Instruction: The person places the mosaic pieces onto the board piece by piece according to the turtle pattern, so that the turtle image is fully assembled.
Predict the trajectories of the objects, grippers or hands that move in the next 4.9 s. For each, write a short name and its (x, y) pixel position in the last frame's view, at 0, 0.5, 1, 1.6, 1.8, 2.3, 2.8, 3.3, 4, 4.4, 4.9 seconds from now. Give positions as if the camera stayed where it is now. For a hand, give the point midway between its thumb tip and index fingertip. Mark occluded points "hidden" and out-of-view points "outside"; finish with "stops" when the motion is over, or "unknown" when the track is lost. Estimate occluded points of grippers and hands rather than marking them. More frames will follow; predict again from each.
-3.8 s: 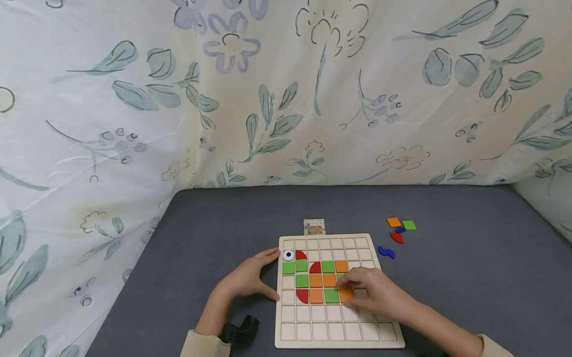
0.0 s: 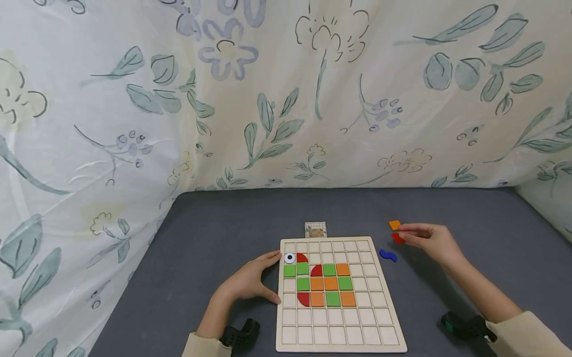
red quarter-circle tile: (398, 238) (367, 259) (354, 266) (357, 266) (354, 268) (353, 267) (356, 271) stops
right hand: (401, 233) (371, 253) (358, 263) (356, 269) (356, 271) (354, 270) (374, 252) (398, 229) (394, 228) (392, 227) (389, 232)

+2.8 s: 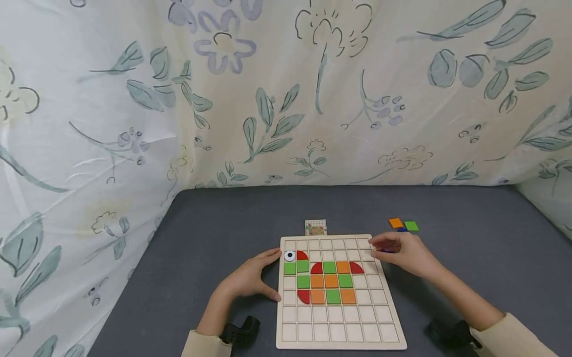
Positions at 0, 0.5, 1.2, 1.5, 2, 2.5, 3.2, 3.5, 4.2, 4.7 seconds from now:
orange square tile: (396, 223) (396, 223) (396, 224) (393, 225) (389, 230) (371, 253) (361, 283) stops
right hand: (374, 250) (398, 227) (393, 226) (392, 225) (389, 230) (370, 256) (357, 286) stops

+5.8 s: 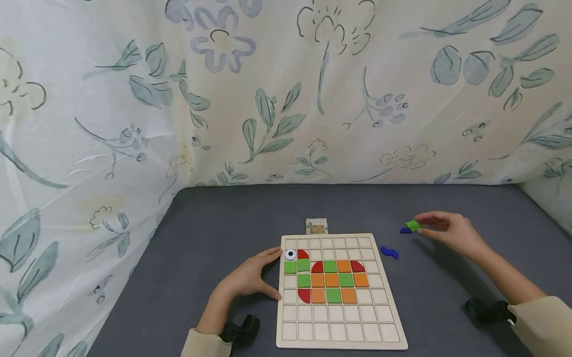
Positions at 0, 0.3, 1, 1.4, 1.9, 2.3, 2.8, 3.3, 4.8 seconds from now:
green square tile: (413, 226) (413, 226) (413, 227) (413, 228) (413, 228) (419, 226) (402, 237) (375, 280) (367, 299)
right hand: (420, 226) (421, 222) (415, 227) (414, 228) (413, 227) (418, 224) (401, 237) (372, 281) (362, 301)

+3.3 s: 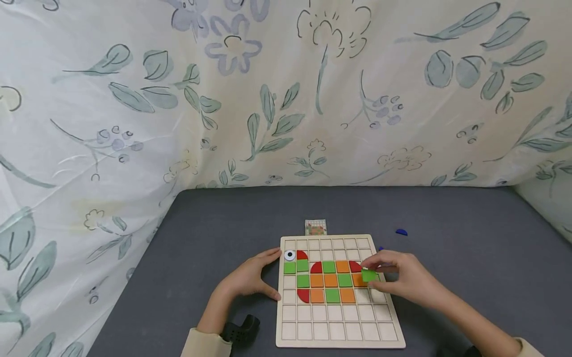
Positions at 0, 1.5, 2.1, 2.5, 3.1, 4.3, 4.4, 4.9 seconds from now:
green square tile: (370, 276) (362, 294) stops
blue semicircle tile: (381, 249) (381, 249) (381, 249) (383, 249) (385, 241) (318, 307) (317, 308) (317, 312)
right hand: (368, 277) (358, 297) (388, 250) (382, 249) (385, 243) (312, 313) stops

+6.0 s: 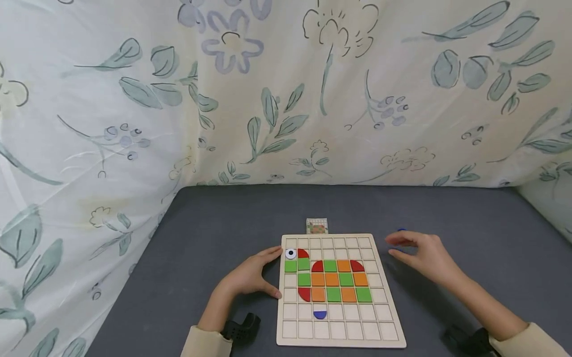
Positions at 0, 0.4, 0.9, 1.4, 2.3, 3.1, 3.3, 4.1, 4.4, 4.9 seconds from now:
blue semicircle tile: (395, 251) (395, 251) (394, 251) (393, 252) (353, 295) (350, 315) stops
right hand: (389, 250) (394, 252) (394, 250) (392, 253) (351, 294) (346, 313) (346, 313) (400, 241) (408, 232) (406, 232)

